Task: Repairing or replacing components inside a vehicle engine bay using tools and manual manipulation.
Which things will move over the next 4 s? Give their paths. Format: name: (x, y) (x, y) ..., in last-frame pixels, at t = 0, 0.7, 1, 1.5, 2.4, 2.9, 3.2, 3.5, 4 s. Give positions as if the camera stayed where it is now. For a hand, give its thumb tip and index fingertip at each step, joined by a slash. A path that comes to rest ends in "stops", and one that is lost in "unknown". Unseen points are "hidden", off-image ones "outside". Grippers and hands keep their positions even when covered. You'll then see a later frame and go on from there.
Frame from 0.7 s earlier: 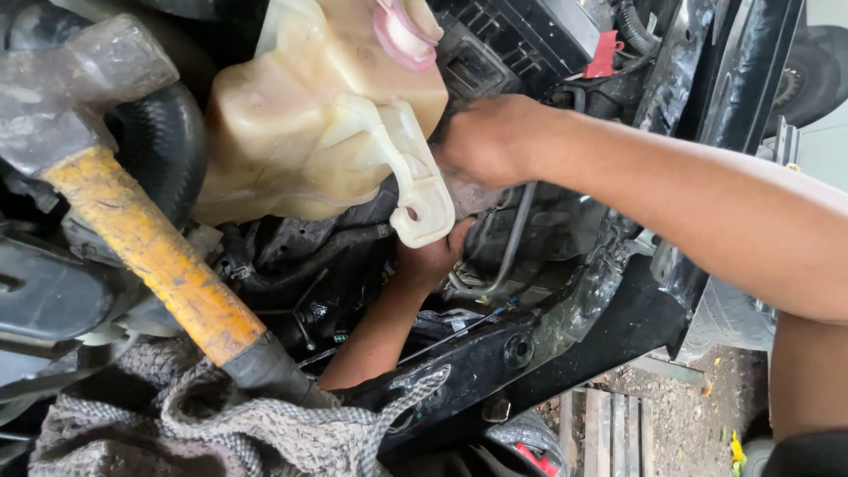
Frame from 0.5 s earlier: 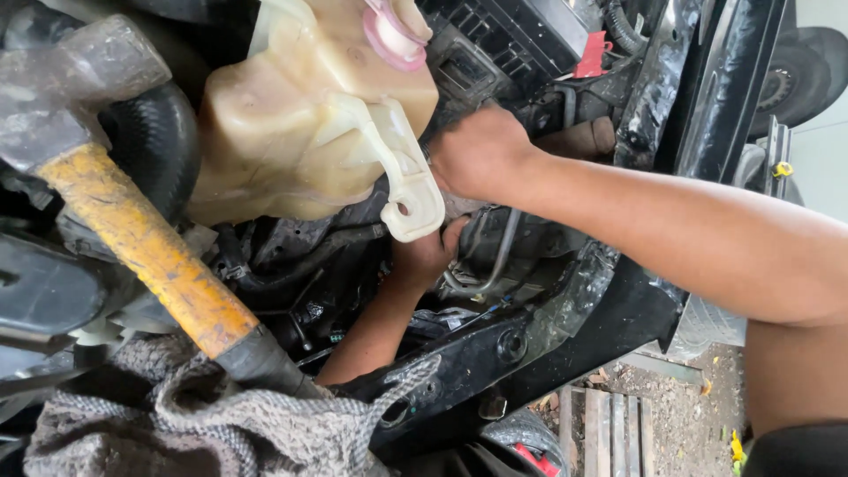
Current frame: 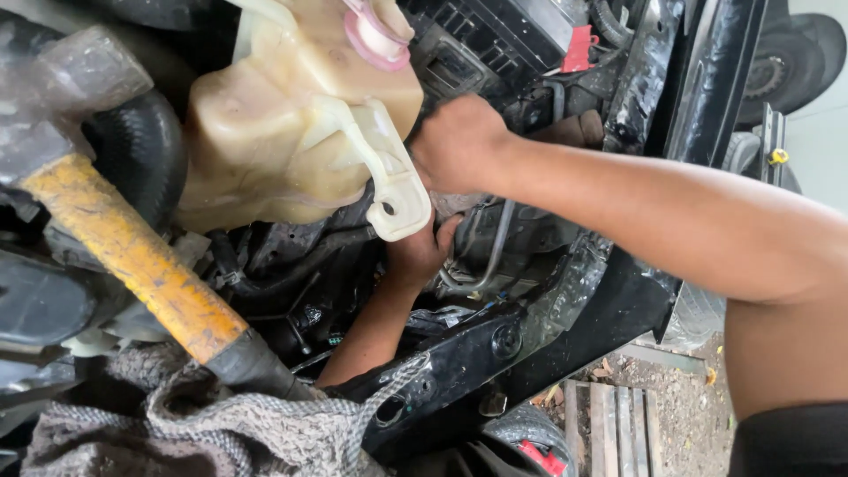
small metal wrench: (415, 146) (423, 156) (416, 157) (407, 154) (415, 159) (423, 162) (414, 165) (415, 168) (427, 160)
left hand: (459, 222)/(433, 189) (459, 225)/(430, 185) (459, 227)/(429, 182) (459, 223)/(430, 187) (463, 222)/(428, 186) (461, 226)/(430, 181) (460, 225)/(429, 183) (460, 224)/(427, 180) (442, 225)/(426, 199)
right hand: (428, 171)/(447, 160) (445, 188)/(431, 171) (423, 184)/(446, 169) (427, 174)/(438, 169) (432, 170)/(428, 168) (454, 176)/(426, 165) (434, 187)/(441, 176) (445, 174)/(431, 165) (440, 166)/(465, 155)

